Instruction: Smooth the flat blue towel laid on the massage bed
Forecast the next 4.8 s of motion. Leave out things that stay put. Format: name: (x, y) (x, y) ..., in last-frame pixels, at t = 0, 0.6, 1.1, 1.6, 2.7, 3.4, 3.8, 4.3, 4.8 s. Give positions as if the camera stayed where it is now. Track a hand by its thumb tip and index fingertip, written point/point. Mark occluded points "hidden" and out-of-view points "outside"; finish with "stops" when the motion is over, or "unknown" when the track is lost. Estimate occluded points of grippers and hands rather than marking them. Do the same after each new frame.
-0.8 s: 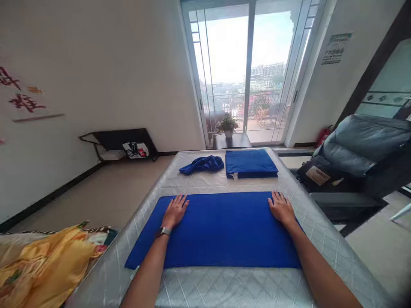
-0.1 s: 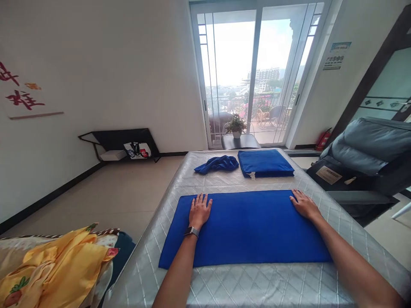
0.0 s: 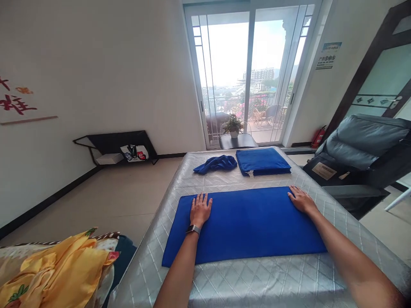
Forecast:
left hand: (211, 200)/(207, 194) (211, 201)/(207, 194) (211, 201)/(208, 194) (211, 201)/(208, 194) (245, 199)/(243, 192) (192, 203)/(187, 196) (190, 201)/(185, 197) (247, 198)/(244, 193) (232, 202)/(229, 194)
right hand: (289, 193)/(289, 186) (289, 193)/(290, 187) (290, 194)/(289, 187) (290, 194)/(290, 187) (243, 202)/(240, 192) (292, 194)/(295, 188) (294, 194)/(295, 188) (244, 202)/(242, 192) (259, 198)/(258, 190)

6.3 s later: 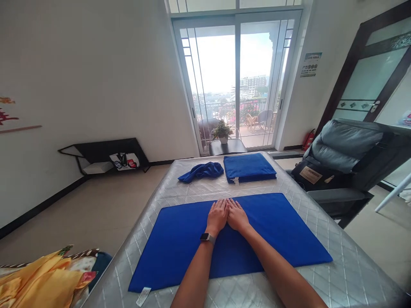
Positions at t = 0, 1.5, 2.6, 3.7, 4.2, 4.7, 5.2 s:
left hand: (228, 206)/(228, 199) (171, 209)/(166, 203) (194, 220)/(190, 210) (193, 224)/(195, 214) (231, 243)/(227, 225) (160, 261)/(156, 246) (176, 258)/(166, 242)
right hand: (226, 210)/(223, 200) (276, 200)/(277, 193) (256, 210)/(257, 200) (264, 217)/(260, 210) (232, 235)/(232, 220) (294, 236)/(294, 221) (288, 239)/(287, 225)

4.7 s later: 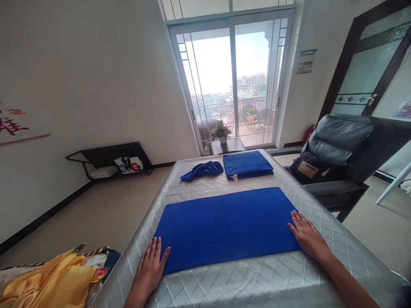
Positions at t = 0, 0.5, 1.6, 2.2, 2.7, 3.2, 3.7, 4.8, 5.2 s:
left hand: (166, 253)/(163, 241) (180, 249)/(171, 236) (154, 276)/(150, 261) (232, 228)/(228, 211) (175, 225)/(169, 217) (173, 226)/(169, 217) (175, 229)/(170, 219) (190, 214)/(181, 208) (174, 215)/(165, 211)
right hand: (290, 226)/(290, 213) (283, 228)/(283, 216) (312, 242)/(313, 227) (307, 240)/(310, 225) (309, 242)/(310, 227) (241, 223)/(242, 210) (253, 214)/(256, 203) (281, 210)/(285, 200) (275, 206)/(278, 198)

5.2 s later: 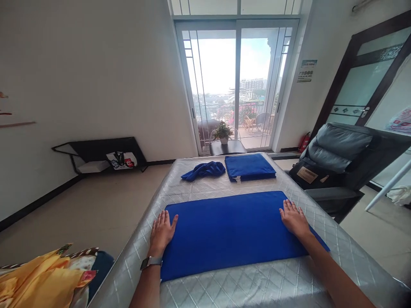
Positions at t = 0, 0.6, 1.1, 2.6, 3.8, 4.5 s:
left hand: (177, 216)/(166, 211) (185, 218)/(177, 211) (186, 217)/(176, 209) (182, 209)/(174, 203) (180, 209)/(174, 203) (231, 205)/(230, 199)
right hand: (280, 210)/(282, 201) (239, 205)/(241, 196) (274, 198)/(277, 191) (268, 197)/(269, 190) (274, 198)/(277, 192) (233, 204)/(232, 196)

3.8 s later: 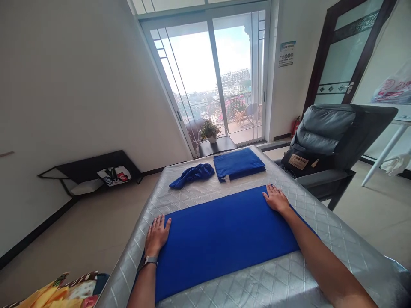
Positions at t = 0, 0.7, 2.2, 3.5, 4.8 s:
left hand: (169, 221)/(163, 215) (220, 209)/(219, 202) (160, 224)/(162, 213) (164, 248)/(161, 236) (222, 248)/(216, 229)
right hand: (264, 193)/(267, 185) (221, 207)/(220, 198) (268, 189)/(268, 181) (273, 208)/(275, 197) (225, 241)/(226, 223)

